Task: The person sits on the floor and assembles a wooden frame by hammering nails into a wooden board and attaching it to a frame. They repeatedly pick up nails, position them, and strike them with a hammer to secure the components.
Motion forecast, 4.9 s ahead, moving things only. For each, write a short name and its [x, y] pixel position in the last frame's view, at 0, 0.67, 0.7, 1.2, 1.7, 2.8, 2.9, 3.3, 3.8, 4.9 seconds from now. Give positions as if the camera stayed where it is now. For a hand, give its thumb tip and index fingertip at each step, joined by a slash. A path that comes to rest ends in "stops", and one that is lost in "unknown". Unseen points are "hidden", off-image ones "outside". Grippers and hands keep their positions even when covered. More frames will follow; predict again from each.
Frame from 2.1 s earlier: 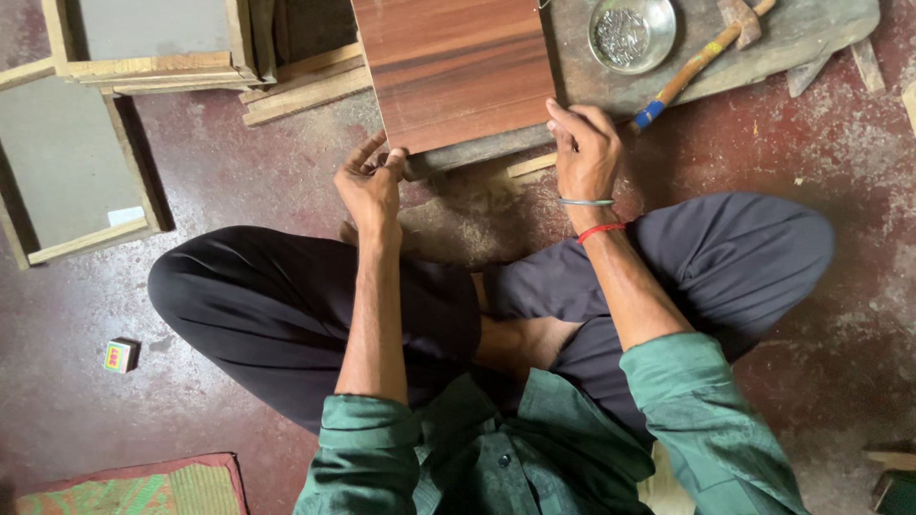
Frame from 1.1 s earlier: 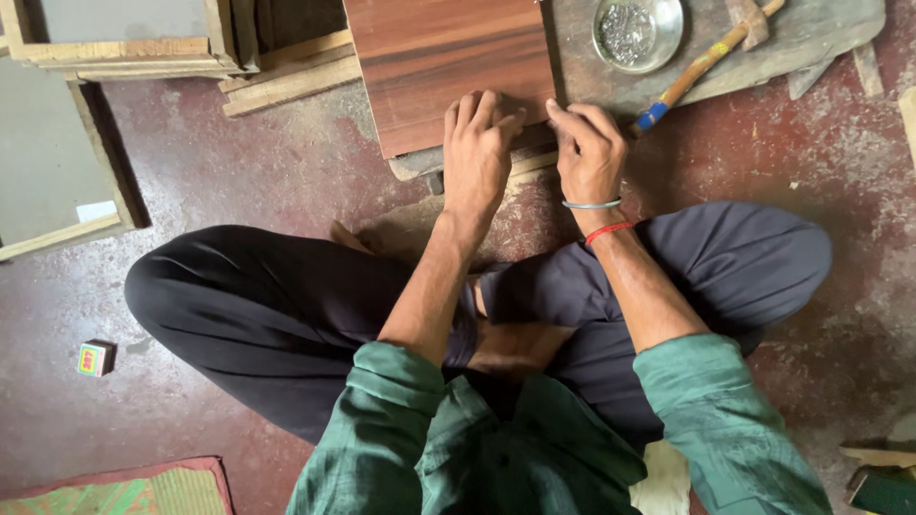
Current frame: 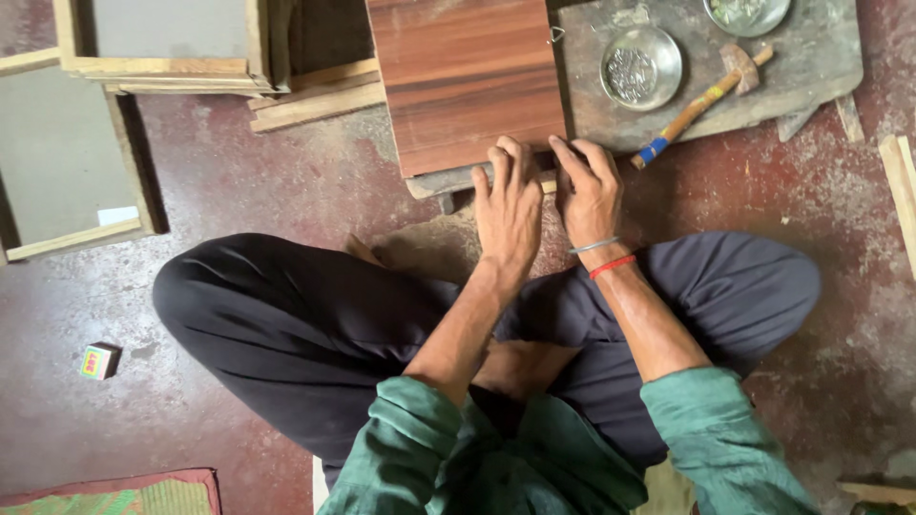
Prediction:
left hand: [522, 189]/[515, 149] [529, 197]/[525, 149] [529, 198]/[525, 149] [528, 200]/[519, 154] [532, 217]/[528, 172] [530, 208]/[532, 160] [531, 205]/[540, 153] [526, 199]/[531, 146] [529, 183]/[532, 156] [528, 164]/[538, 147]
right hand: [568, 171]/[555, 139] [558, 166]/[549, 142] [557, 165]/[549, 142] [557, 164]/[551, 143] [538, 154]/[528, 136] [501, 227]/[485, 184] [520, 237]/[507, 202] [616, 186]/[611, 172] [650, 84]/[656, 77] [576, 137]/[576, 133]

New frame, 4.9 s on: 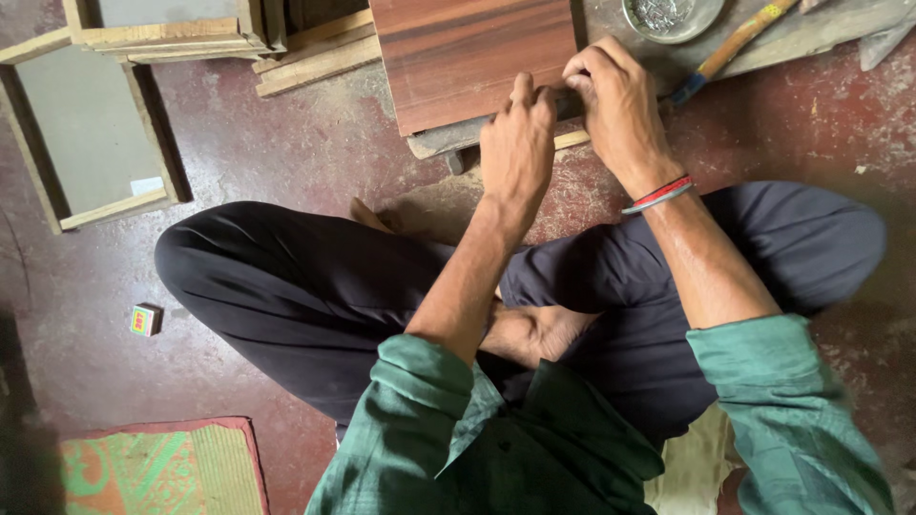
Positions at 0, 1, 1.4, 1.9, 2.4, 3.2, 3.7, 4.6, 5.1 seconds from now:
small hammer with wooden handle and blue tape: [746, 34] [746, 34] [746, 34] [746, 34] [746, 34] [759, 20] [662, 57] [586, 85] [581, 92]
left hand: [526, 112]/[537, 92] [547, 89]/[548, 82] [545, 89]/[548, 85] [549, 85]/[549, 87] [556, 98]/[548, 97] [556, 103]/[540, 94] stops
right hand: [575, 76]/[574, 72] [571, 86]/[566, 77] [569, 89]/[570, 87] [566, 84]/[572, 83] [665, 71]/[670, 64] [725, 58]/[762, 35] [671, 84]/[663, 76] [596, 103]/[607, 75] [595, 107]/[605, 80]

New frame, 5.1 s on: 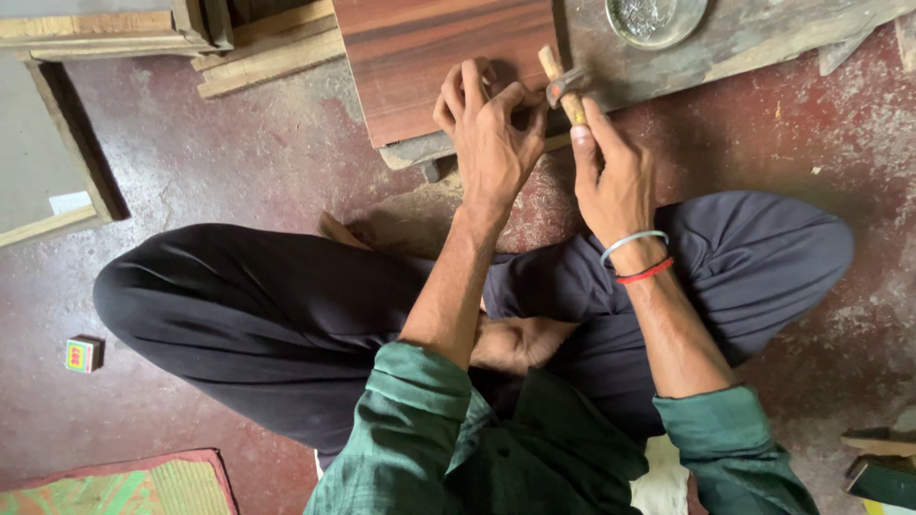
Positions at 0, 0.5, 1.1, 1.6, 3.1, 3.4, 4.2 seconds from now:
small hammer with wooden handle and blue tape: [578, 119] [579, 117] [584, 113] [580, 114] [564, 71] [573, 61] [564, 71]
right hand: [584, 126]/[594, 95] [580, 130]/[588, 101] [582, 123]/[590, 94] [583, 120]/[594, 92] [550, 94]/[571, 61] [548, 94]/[575, 52] [553, 96]/[571, 61]

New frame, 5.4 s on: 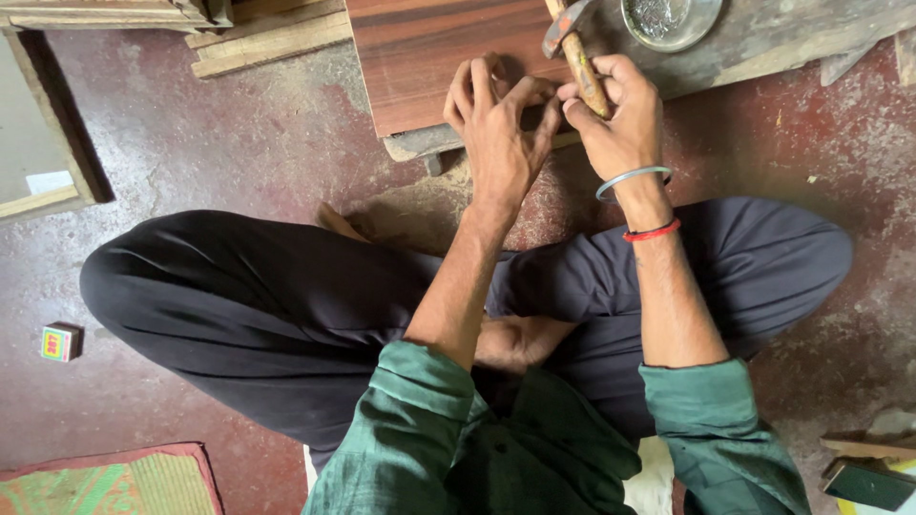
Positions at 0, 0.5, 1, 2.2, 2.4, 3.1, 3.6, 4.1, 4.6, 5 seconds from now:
small hammer with wooden handle and blue tape: [584, 72] [592, 100] [593, 109] [587, 111] [599, 106] [584, 110] [593, 109] stops
right hand: [571, 101]/[580, 72] [588, 113]/[599, 80] [592, 120]/[602, 85] [591, 119]/[601, 85] [593, 120]/[605, 83] [591, 117]/[599, 80] [588, 124]/[598, 85] [592, 112]/[600, 76] [593, 115]/[603, 79] [595, 121]/[608, 92]

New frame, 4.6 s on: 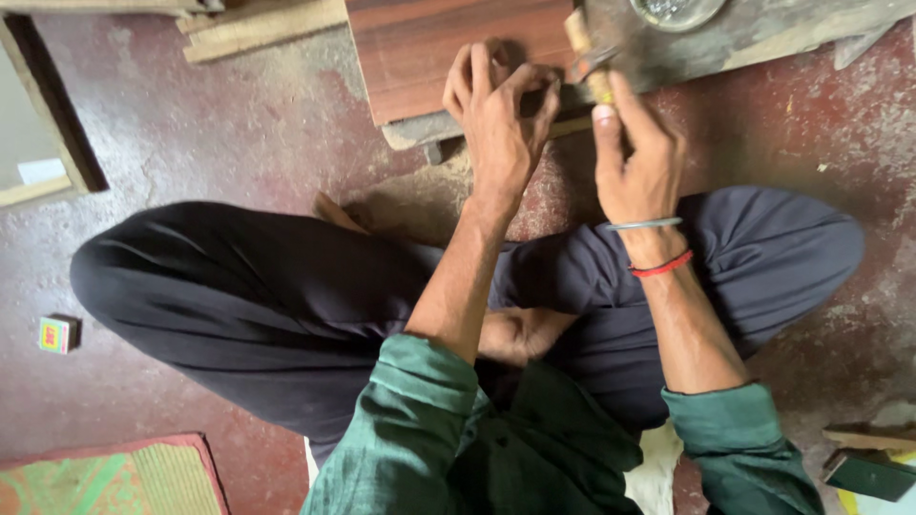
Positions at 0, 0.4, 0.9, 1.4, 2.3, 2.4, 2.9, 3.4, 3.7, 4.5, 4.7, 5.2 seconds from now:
small hammer with wooden handle and blue tape: [603, 96] [604, 96] [610, 95] [609, 94] [596, 93] [592, 95] [604, 89] [587, 97] [584, 96] [607, 103] [616, 102] [587, 110]
left hand: [555, 90]/[541, 80] [552, 89]/[543, 75] [550, 89]/[545, 79] [553, 88]/[545, 79] [554, 92]/[541, 80] [555, 90]/[542, 78] [556, 88]/[540, 78] [554, 88]/[541, 75] [553, 90]/[541, 76] [521, 96]/[533, 74] [516, 110]/[530, 80] [514, 115]/[529, 81]
right hand: [601, 101]/[612, 62] [604, 107]/[617, 76] [607, 105]/[623, 69] [607, 103]/[620, 69] [596, 108]/[605, 72] [594, 104]/[604, 67] [600, 100]/[611, 60] [594, 105]/[609, 68] [593, 108]/[606, 68] [609, 115]/[660, 58] [610, 126]/[663, 74] [589, 121]/[633, 68]

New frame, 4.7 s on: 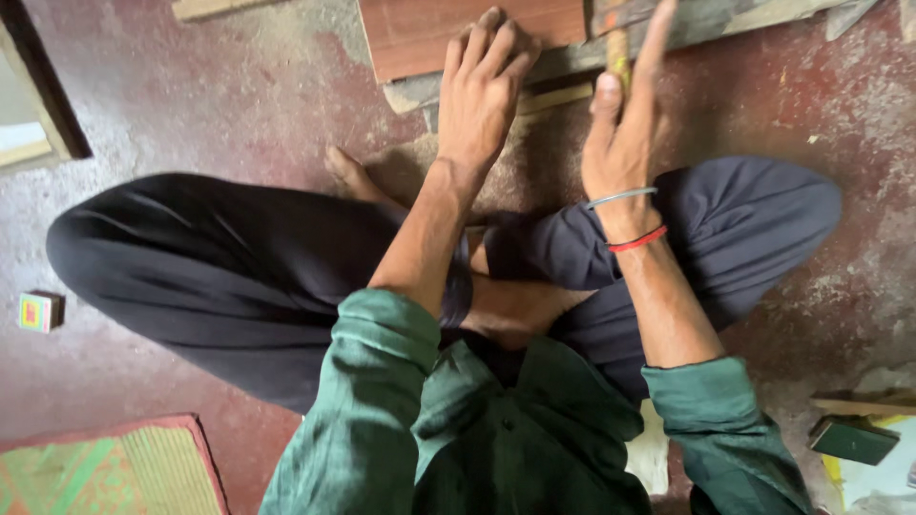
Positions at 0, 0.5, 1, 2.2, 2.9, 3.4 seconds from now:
small hammer with wooden handle and blue tape: [618, 60] [589, 69] [581, 63] [615, 74] [595, 60] [610, 56]
right hand: [612, 87]/[668, 29] [590, 81]/[637, 22] [579, 83]/[622, 26] [603, 94]/[654, 55] [594, 85]/[635, 36] [593, 81]/[641, 30]

